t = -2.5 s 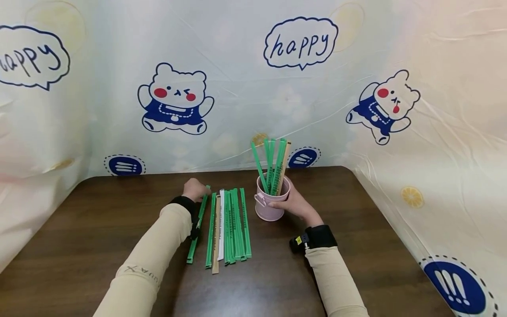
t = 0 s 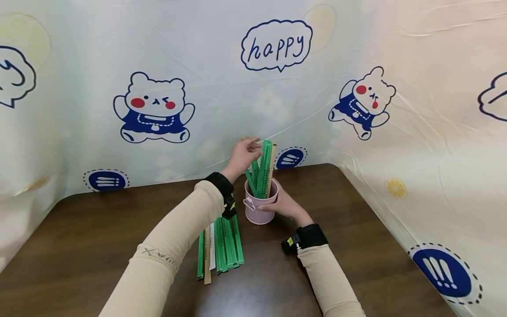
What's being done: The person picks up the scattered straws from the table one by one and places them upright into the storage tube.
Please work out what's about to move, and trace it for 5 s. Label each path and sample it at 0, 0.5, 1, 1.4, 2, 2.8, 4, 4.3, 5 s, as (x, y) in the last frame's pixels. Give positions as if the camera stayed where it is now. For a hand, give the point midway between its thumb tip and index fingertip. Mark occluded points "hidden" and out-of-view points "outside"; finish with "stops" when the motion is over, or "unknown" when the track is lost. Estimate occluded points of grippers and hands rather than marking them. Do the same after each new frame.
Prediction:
green wrapped straw: (201, 243) (201, 243) (201, 243) (201, 243) (198, 237) (193, 237) (249, 150) (249, 151) (258, 163)
left hand: (252, 144) (211, 143) (191, 204) (193, 209) (192, 209) (190, 205) (238, 121) (239, 123) (253, 140)

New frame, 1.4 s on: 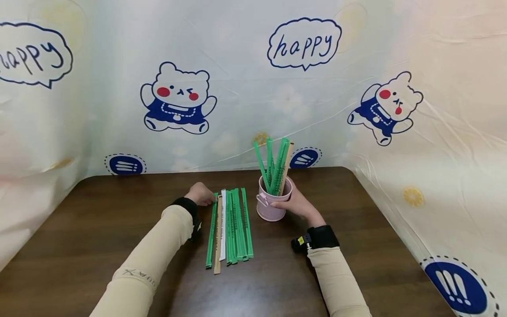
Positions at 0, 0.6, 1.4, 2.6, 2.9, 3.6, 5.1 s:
green wrapped straw: (212, 230) (211, 228) (206, 228) (270, 146) (269, 148) (276, 161) (272, 165)
left hand: (207, 201) (206, 201) (204, 197) (260, 118) (261, 119) (273, 137) (213, 200)

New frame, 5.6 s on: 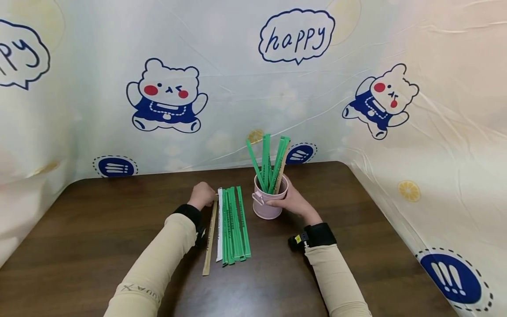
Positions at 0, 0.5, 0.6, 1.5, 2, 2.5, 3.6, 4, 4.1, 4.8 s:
brown paper-wrapped straw: (211, 235) (198, 227) (196, 221) (267, 138) (276, 157) (273, 167) stops
left hand: (207, 200) (201, 188) (200, 182) (258, 92) (270, 122) (270, 140) (211, 195) (212, 199) (211, 200) (209, 197)

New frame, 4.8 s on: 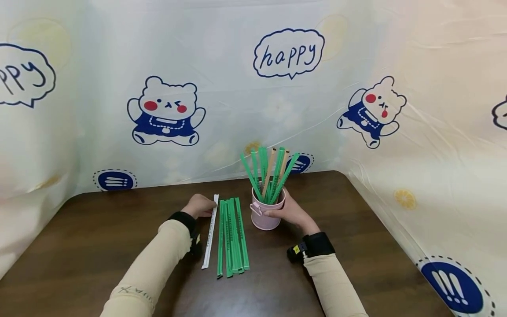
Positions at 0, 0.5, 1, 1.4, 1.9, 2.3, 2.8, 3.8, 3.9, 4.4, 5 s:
white wrapped straw: (211, 232) (223, 174) (269, 163) (270, 172) stops
green wrapped straw: (221, 239) (221, 239) (221, 239) (221, 239) (221, 239) (221, 239) (221, 239) (217, 238) (216, 237) (208, 236) (203, 177)
left hand: (207, 207) (216, 146) (261, 141) (264, 156) (255, 156) (225, 156) (210, 180) (211, 209) (210, 212) (207, 209) (198, 143)

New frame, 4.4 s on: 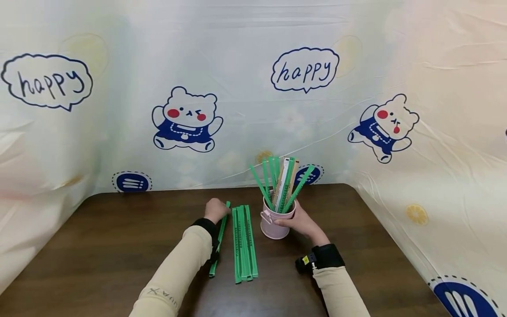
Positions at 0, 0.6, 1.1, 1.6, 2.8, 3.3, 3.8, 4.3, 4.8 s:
green wrapped straw: (220, 240) (219, 182) (260, 147) (275, 166) (276, 182) stops
green wrapped straw: (237, 245) (237, 245) (237, 245) (237, 245) (237, 245) (237, 245) (237, 245) (235, 245) (223, 247)
left hand: (219, 213) (215, 149) (257, 117) (269, 138) (247, 152) (225, 193) (223, 220) (226, 220) (223, 213)

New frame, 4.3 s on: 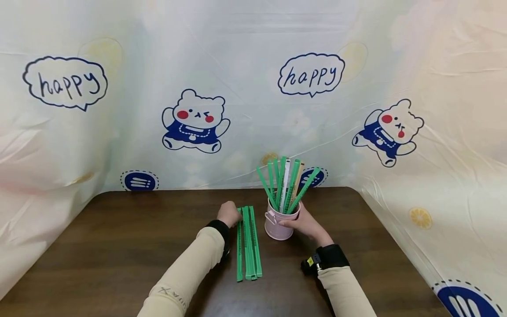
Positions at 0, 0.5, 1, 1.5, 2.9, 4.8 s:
green wrapped straw: (239, 245) (228, 246) (231, 196) (267, 148) (279, 184) hidden
green wrapped straw: hidden (248, 242) (248, 242) (248, 242) (248, 242) (233, 234)
left hand: (231, 220) (229, 213) (229, 167) (255, 119) (271, 164) (230, 207)

